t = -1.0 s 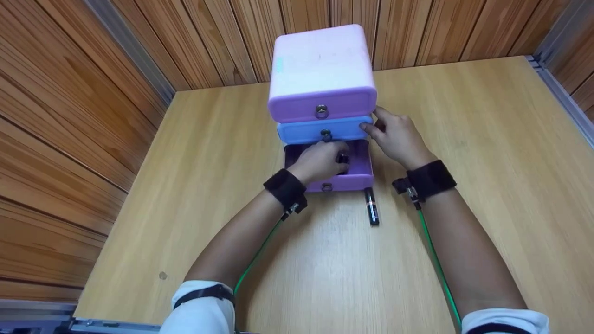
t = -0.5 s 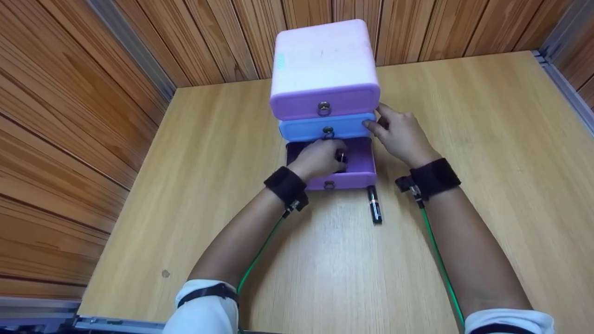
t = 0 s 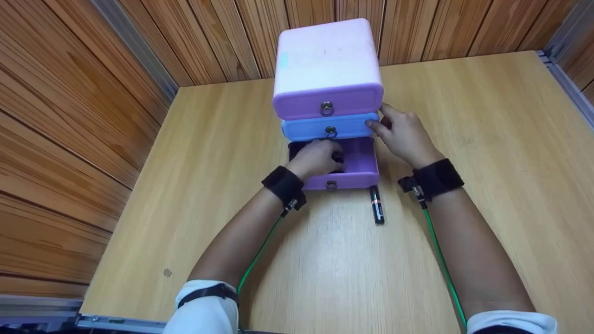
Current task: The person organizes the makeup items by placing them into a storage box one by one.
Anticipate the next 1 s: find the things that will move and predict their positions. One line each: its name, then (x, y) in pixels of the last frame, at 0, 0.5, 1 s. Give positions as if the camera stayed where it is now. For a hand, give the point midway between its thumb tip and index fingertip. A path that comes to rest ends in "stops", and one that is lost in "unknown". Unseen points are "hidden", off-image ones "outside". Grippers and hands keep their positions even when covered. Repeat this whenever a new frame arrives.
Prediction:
left hand: (348, 166) (343, 157) (286, 114)

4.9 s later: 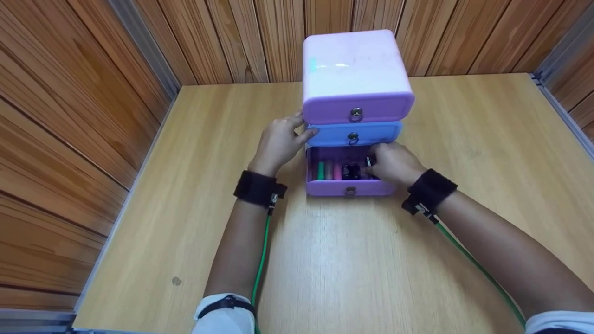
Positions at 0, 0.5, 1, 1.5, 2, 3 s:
left hand: (320, 122) (320, 121) (322, 122) (317, 122) (313, 192) (312, 175)
right hand: (371, 168) (378, 171) (375, 169) (393, 160) (407, 194) (398, 176)

